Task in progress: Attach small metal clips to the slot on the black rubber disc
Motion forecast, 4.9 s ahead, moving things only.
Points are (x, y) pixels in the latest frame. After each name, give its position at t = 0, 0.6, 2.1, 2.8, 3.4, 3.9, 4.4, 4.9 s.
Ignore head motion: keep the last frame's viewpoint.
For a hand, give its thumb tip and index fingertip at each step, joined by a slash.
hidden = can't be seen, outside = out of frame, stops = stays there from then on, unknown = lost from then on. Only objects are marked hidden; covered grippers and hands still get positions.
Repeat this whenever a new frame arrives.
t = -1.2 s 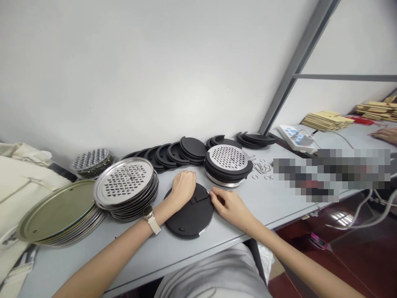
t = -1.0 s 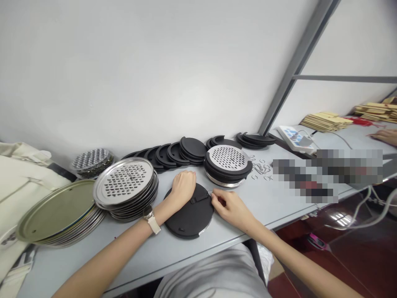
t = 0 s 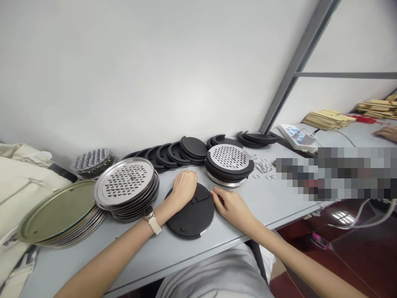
right hand: (213, 192)/(216, 202) (214, 190)/(215, 200) (213, 197)/(218, 205) (215, 199)/(220, 207) (215, 200)/(219, 209) (213, 193)/(217, 203) stops

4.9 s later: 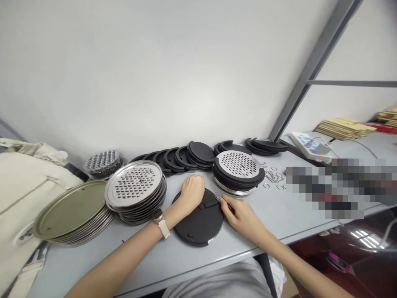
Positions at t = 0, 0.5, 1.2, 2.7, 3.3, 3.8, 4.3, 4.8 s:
left hand: (201, 179)/(200, 185) (202, 179)/(200, 185) (202, 178)/(201, 185) (211, 191)/(210, 196) stops

